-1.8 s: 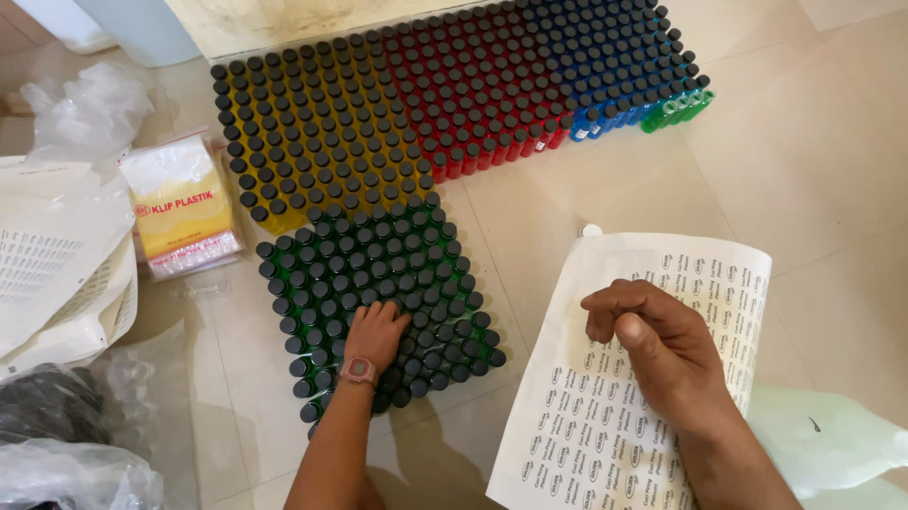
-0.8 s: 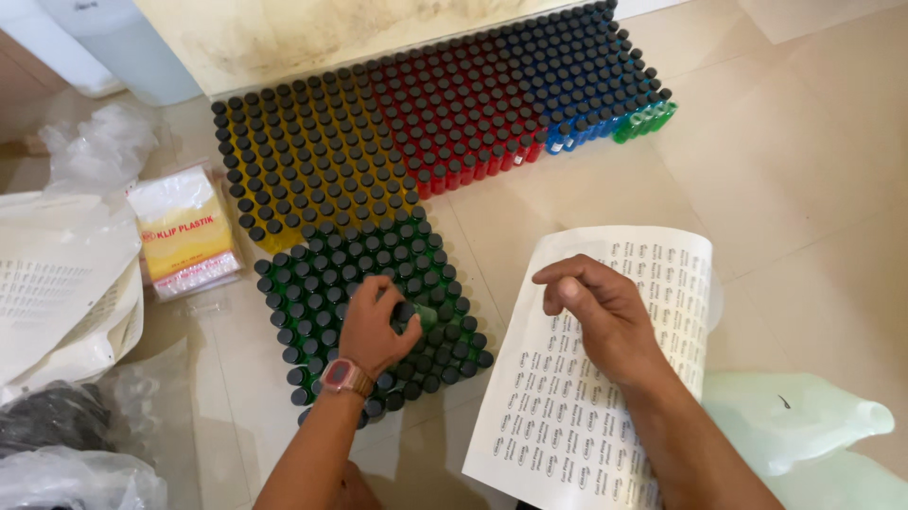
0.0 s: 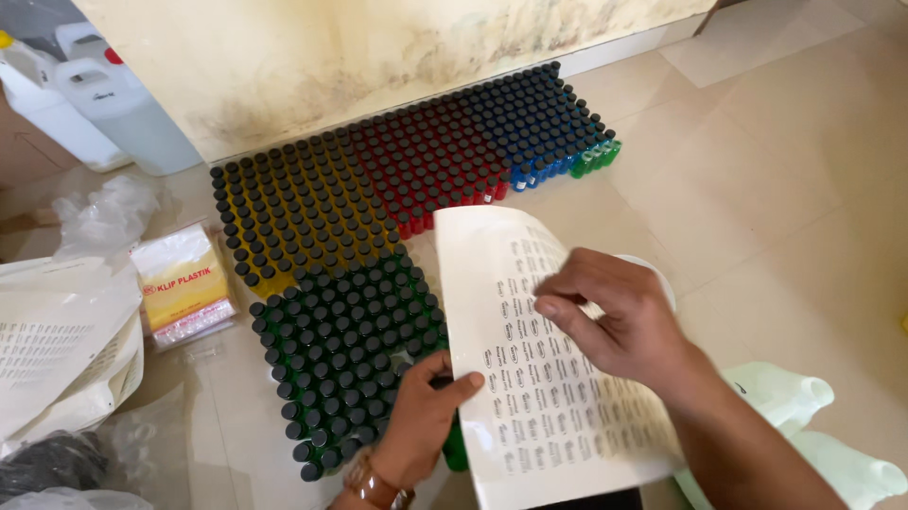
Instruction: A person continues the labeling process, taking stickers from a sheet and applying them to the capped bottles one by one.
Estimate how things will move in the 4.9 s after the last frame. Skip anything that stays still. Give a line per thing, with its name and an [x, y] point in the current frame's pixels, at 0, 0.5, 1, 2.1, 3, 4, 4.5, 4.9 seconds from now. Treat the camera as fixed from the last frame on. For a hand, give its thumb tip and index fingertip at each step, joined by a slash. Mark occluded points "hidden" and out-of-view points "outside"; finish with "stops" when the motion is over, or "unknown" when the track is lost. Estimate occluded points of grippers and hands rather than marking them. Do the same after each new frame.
white sheet of printed stickers: [542, 366] [518, 352] [506, 371] [519, 376] [513, 400] [474, 369] stops
small green bottle with black cap: [454, 432] [473, 477] [473, 470] [484, 443] [424, 414] [402, 293] stops
small white sticker label: hidden hidden hidden [551, 431] [443, 280] [433, 290] [417, 307] [425, 305]
left hand: [485, 379]/[481, 368] [502, 417]/[509, 404] [510, 421]/[518, 416] [512, 432]/[521, 428] [467, 390]/[490, 368] [375, 276]/[417, 271] [380, 277]/[409, 269] [379, 279]/[408, 261]
right hand: [535, 307]/[531, 304] [502, 417]/[518, 397] [507, 415]/[518, 415] [525, 421]/[530, 427] [465, 272]/[451, 271] [440, 287]/[440, 283] [420, 312]/[421, 287] [426, 298]/[430, 294]

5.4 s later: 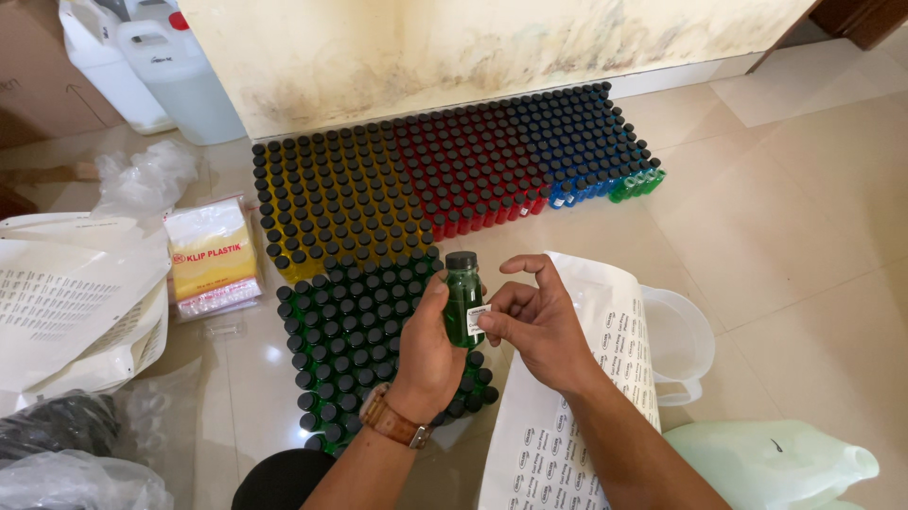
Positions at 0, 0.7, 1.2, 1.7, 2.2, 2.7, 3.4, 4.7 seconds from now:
small green bottle with black cap: [463, 300] [463, 301] [462, 301] [469, 307] [469, 310] [480, 315] [449, 295] hidden
small white sticker label: [478, 319] [477, 318] [476, 318] [472, 327] [472, 329] [483, 339] hidden hidden
left hand: [442, 290]/[465, 270] [445, 288]/[465, 267] [442, 287]/[464, 266] [446, 287]/[482, 275] [447, 288]/[485, 278] [459, 297]/[478, 273] [457, 298]/[440, 262] [422, 359]/[412, 355]
right hand: [480, 319]/[504, 273] [479, 319]/[506, 275] [476, 320]/[503, 280] [467, 326]/[488, 289] [466, 342]/[488, 294] [467, 331]/[489, 298] [503, 312]/[527, 264] [532, 323]/[543, 278]

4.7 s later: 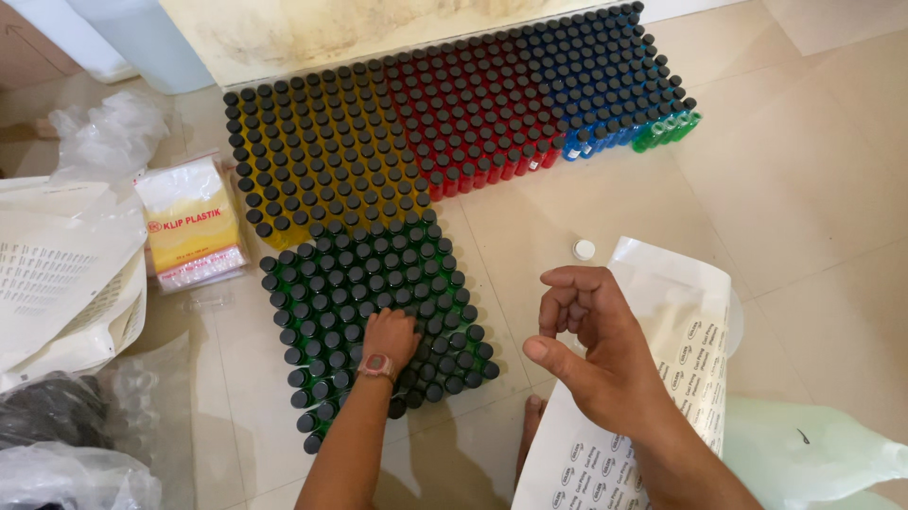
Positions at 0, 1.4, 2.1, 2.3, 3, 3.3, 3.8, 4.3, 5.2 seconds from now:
white sheet of printed stickers: [631, 397] [599, 450] [523, 385] [518, 378] [529, 393] [523, 379] [586, 427] [568, 388] [568, 388]
small green bottle with black cap: hidden [460, 484] [495, 486] [496, 498] [502, 466] [501, 465] [471, 482] [420, 416] [401, 334]
small white sticker label: hidden hidden hidden hidden hidden [577, 447] [579, 318] [504, 302] [444, 352]
left hand: [418, 335]/[408, 331] [526, 435]/[510, 427] [528, 422]/[527, 401] [533, 432]/[536, 425] [544, 464]/[547, 472] [543, 472]/[555, 448] [529, 475]/[538, 448] [454, 352]/[442, 336] [356, 304]/[419, 292]
right hand: [528, 343]/[546, 283] [527, 315]/[515, 286] [570, 468]/[585, 474] [549, 463]/[568, 440] [560, 461]/[571, 475] [575, 456]/[574, 466] [604, 312]/[594, 312] [501, 308]/[508, 262] [450, 354]/[441, 322]

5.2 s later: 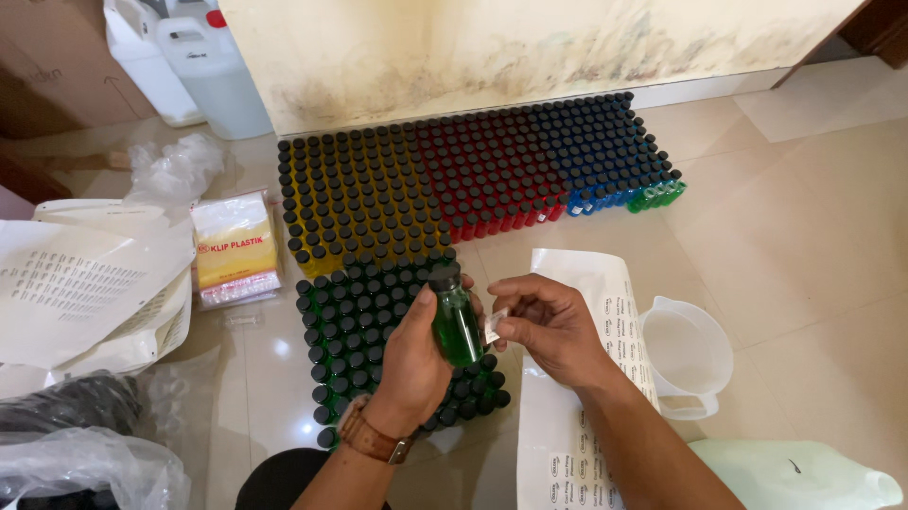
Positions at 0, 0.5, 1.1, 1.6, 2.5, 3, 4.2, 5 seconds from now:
small green bottle with black cap: [455, 317] [461, 313] [460, 311] [462, 311] [461, 312] [469, 311] [483, 313] [481, 304]
small white sticker label: [494, 326] [488, 322] [475, 325] [474, 324] [472, 324] [473, 327] [486, 327] [491, 315]
left hand: [425, 289]/[469, 287] [436, 292]/[454, 261] [440, 290]/[458, 257] [442, 289]/[451, 254] [442, 289]/[451, 254] [441, 295]/[469, 263] [482, 314]/[496, 294] [501, 325]/[471, 264]
right hand: [499, 327]/[492, 303] [500, 320]/[496, 315] [479, 326]/[493, 276] [478, 326]/[497, 276] [474, 326]/[497, 279] [465, 336]/[486, 290] [497, 321]/[494, 294] [533, 284]/[522, 276]

